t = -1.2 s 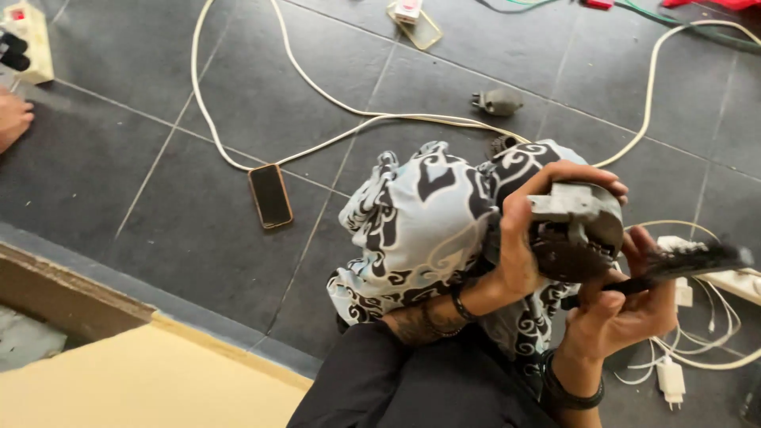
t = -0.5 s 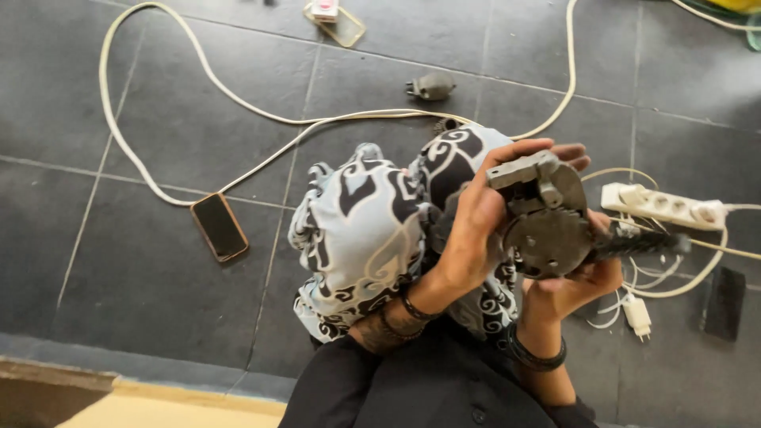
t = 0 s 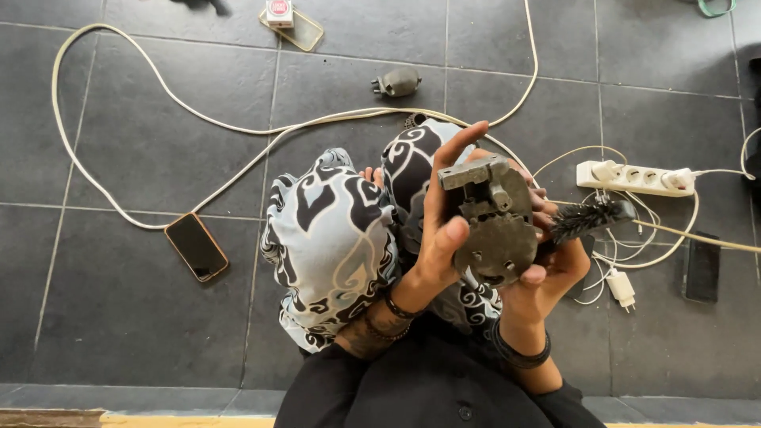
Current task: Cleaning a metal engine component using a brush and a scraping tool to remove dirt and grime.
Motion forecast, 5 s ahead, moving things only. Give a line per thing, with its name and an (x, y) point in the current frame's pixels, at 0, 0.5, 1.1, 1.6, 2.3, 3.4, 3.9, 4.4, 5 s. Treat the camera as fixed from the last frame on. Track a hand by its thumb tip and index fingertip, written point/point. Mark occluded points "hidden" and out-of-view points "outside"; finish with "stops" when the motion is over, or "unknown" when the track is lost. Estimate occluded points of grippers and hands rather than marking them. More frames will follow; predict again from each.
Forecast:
grey metal engine housing: (491, 221) (478, 220) (480, 222) (486, 216) (482, 218) (498, 223) (480, 215) (481, 214) (464, 223)
black cleaning brush: (578, 222) (640, 260) (574, 246) (592, 284) (504, 289) (503, 279) (533, 235) (503, 282) (541, 233)
left hand: (459, 226)/(482, 123) (439, 197)/(485, 139) (460, 213)/(495, 160) (459, 199)/(505, 166) (456, 248)/(467, 183) (478, 258)/(498, 194) (454, 249)/(483, 181) (466, 257)/(494, 185) (438, 259)/(477, 186)
right hand: (530, 283)/(528, 214) (585, 234)/(617, 214) (473, 285)/(590, 241) (517, 281)/(589, 244) (528, 296)/(507, 275) (520, 284)/(508, 268) (532, 248)/(527, 245) (519, 284)/(516, 271) (539, 247)/(538, 243)

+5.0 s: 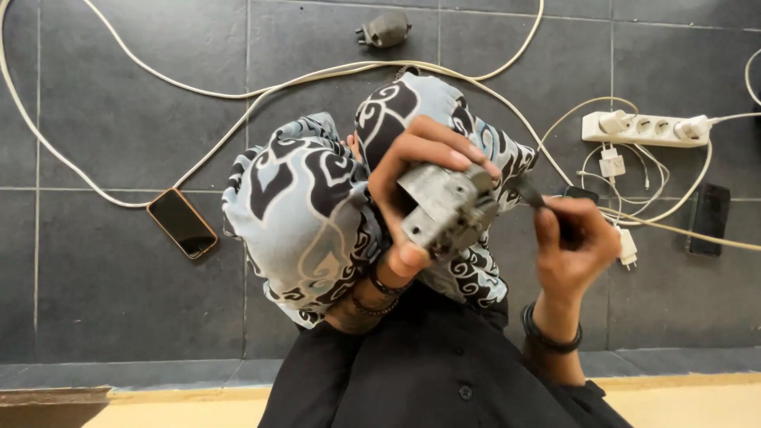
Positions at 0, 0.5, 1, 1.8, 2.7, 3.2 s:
grey metal engine housing: (447, 210) (456, 203) (435, 205) (443, 193) (456, 206) (463, 210)
black cleaning brush: (541, 204) (501, 255) (548, 174) (492, 246) (542, 222) (550, 227)
left hand: (417, 256)/(463, 164) (432, 259)/(476, 166) (414, 244)/(462, 159) (416, 234)/(466, 152) (419, 251)/(483, 176) (425, 237)/(491, 175)
right hand: (539, 221)/(538, 215) (511, 261)/(512, 241) (552, 199)/(558, 198) (499, 253)/(498, 242) (549, 227)/(550, 222) (552, 234)/(553, 226)

